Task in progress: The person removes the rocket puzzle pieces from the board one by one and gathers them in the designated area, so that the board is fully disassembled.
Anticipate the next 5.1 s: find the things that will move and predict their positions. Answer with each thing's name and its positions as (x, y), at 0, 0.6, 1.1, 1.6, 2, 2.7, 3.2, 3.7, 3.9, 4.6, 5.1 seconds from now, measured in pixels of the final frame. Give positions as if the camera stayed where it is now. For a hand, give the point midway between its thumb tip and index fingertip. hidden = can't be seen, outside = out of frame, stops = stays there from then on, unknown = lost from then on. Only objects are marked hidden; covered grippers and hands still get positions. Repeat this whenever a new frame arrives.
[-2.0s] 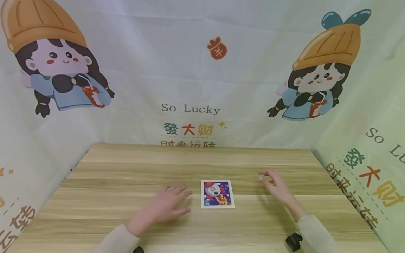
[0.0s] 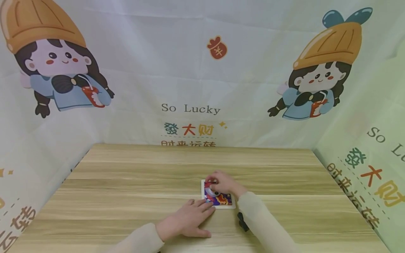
red and purple corner puzzle piece: (208, 186) (208, 185) (209, 185) (209, 185) (209, 184) (210, 184) (211, 184) (221, 182) (227, 182) (242, 184) (243, 184)
right hand: (203, 181) (203, 182) (203, 182) (204, 182) (204, 182) (205, 181) (205, 179) (215, 177) (220, 176) (235, 177) (236, 178)

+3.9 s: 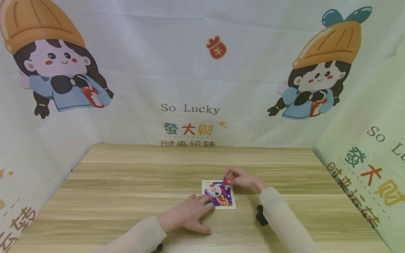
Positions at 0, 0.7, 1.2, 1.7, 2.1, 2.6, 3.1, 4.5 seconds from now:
red and purple corner puzzle piece: (227, 182) (242, 183) stops
right hand: (220, 176) (235, 177) (236, 178) (230, 177) (215, 181) (210, 183) stops

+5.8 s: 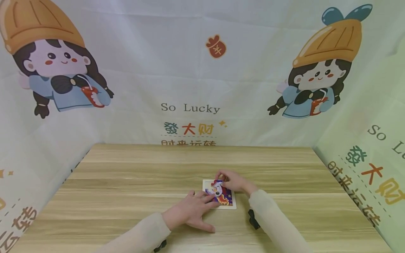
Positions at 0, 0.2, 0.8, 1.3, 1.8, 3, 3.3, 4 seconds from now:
red, white and purple puzzle piece: (218, 183) (218, 183) (228, 182) (240, 180) (253, 179) (258, 183) (258, 183) hidden
right hand: (213, 179) (214, 177) (223, 177) (235, 175) (248, 174) (252, 178) (251, 177) (231, 180)

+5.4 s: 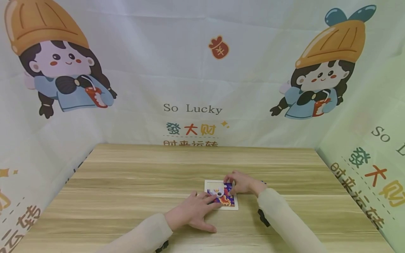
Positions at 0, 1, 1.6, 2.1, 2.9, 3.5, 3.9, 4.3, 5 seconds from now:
dark purple corner puzzle piece: (228, 186) (229, 185) (230, 184) (241, 180) (264, 179) (274, 180) (276, 182) (275, 184) hidden
right hand: (220, 185) (221, 181) (223, 179) (234, 176) (256, 173) (266, 175) (268, 177) (268, 178) (257, 176)

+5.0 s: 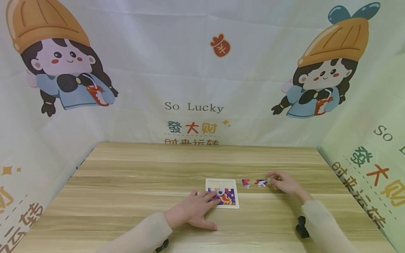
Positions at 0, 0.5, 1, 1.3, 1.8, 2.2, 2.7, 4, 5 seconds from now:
white and lavender edge puzzle piece: (213, 190) (213, 190) (213, 190) (213, 190) (213, 190) (213, 190) (213, 190) (215, 190) (235, 187)
right hand: (258, 175) (248, 176) (245, 177) (240, 177) (224, 177) (215, 181) (211, 183) (212, 184) (231, 181)

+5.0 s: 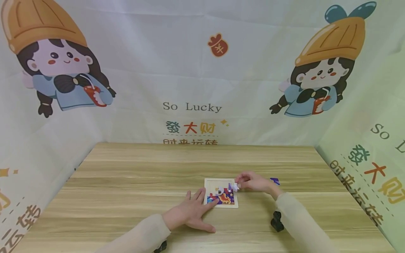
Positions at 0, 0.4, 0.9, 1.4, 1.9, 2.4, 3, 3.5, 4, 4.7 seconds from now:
white and lavender edge puzzle piece: (234, 187) (245, 188) (249, 197) stops
right hand: (230, 181) (241, 183) (246, 190) (245, 188) (236, 184) (221, 181) (216, 183) (217, 182) (217, 182) (218, 179)

